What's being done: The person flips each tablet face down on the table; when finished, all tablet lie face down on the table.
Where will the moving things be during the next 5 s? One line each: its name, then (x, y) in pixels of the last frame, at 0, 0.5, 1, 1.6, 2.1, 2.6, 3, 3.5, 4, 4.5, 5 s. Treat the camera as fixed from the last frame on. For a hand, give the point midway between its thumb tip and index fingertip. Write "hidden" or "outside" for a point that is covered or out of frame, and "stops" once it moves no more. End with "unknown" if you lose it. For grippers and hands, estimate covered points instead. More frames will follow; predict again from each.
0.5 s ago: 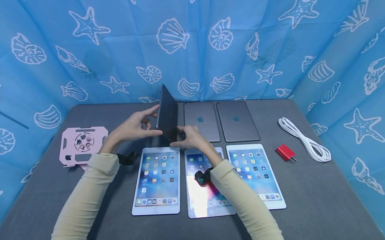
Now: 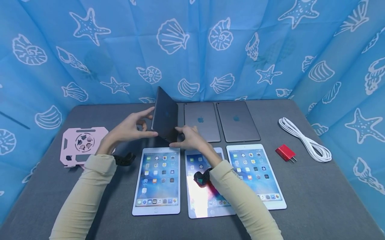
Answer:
left hand: (160, 120) (156, 122) (153, 128) (153, 132) (154, 132) (154, 133) (154, 134) (155, 134) (158, 133) (179, 136) (202, 140)
right hand: (177, 136) (178, 135) (179, 135) (179, 135) (180, 135) (180, 135) (180, 134) (180, 133) (186, 134) (215, 140) (250, 148)

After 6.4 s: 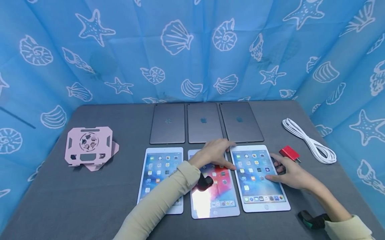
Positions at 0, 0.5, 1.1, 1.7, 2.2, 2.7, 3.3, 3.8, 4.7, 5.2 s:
white and gold tablet with blue wallpaper: (259, 177) (258, 176) (260, 176) (263, 175) (270, 173) (269, 172) (268, 172) (266, 172) (261, 171) (256, 172)
left hand: (241, 156) (240, 156) (241, 157) (242, 157) (248, 156) (252, 156) (256, 148) (261, 138) (257, 139) (252, 140)
right hand: (271, 166) (272, 166) (275, 165) (279, 159) (283, 152) (278, 149) (273, 148) (271, 148) (262, 157) (260, 162)

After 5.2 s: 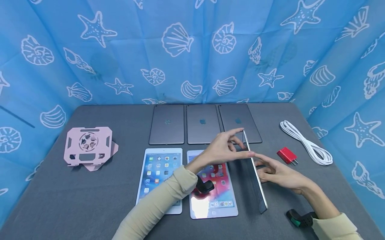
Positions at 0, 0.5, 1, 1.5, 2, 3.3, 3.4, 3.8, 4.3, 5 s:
left hand: (251, 141) (243, 142) (239, 147) (240, 150) (239, 151) (240, 157) (241, 157) (241, 156) (241, 157) (238, 160)
right hand: (258, 162) (253, 165) (253, 166) (260, 165) (263, 164) (267, 163) stops

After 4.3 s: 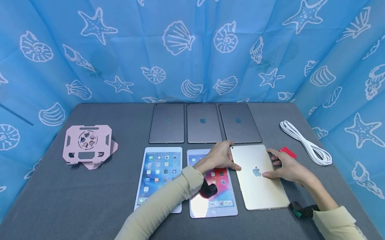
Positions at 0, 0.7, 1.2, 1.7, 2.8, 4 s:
left hand: (241, 157) (238, 160) (209, 158) (196, 159) stops
right hand: (269, 162) (267, 161) (247, 157) (229, 162) (228, 162) (230, 155)

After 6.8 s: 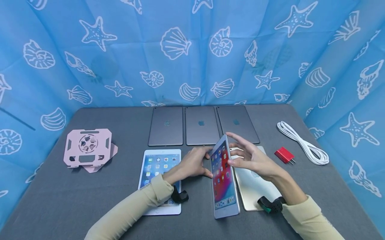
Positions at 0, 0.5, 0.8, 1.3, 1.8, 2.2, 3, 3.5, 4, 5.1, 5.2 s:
white and gold tablet with red wallpaper: (224, 177) (224, 177) (222, 176) (215, 175) (212, 175) (211, 175) (205, 179) (207, 181) (208, 181) stops
left hand: (218, 161) (219, 160) (220, 144) (218, 142) (215, 142) (211, 143) (199, 149) (194, 155) (193, 158) (197, 158) (197, 158)
right hand: (231, 146) (230, 146) (227, 147) (220, 151) (218, 161) (217, 163) (216, 164) (219, 165) (221, 163) stops

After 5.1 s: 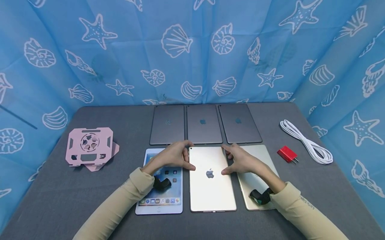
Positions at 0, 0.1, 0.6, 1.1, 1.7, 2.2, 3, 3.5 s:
left hand: (198, 157) (198, 157) (198, 157) (193, 155) (164, 153) (154, 159) stops
right hand: (225, 160) (225, 159) (222, 161) (209, 155) (190, 155) (182, 158) (184, 165) (184, 155)

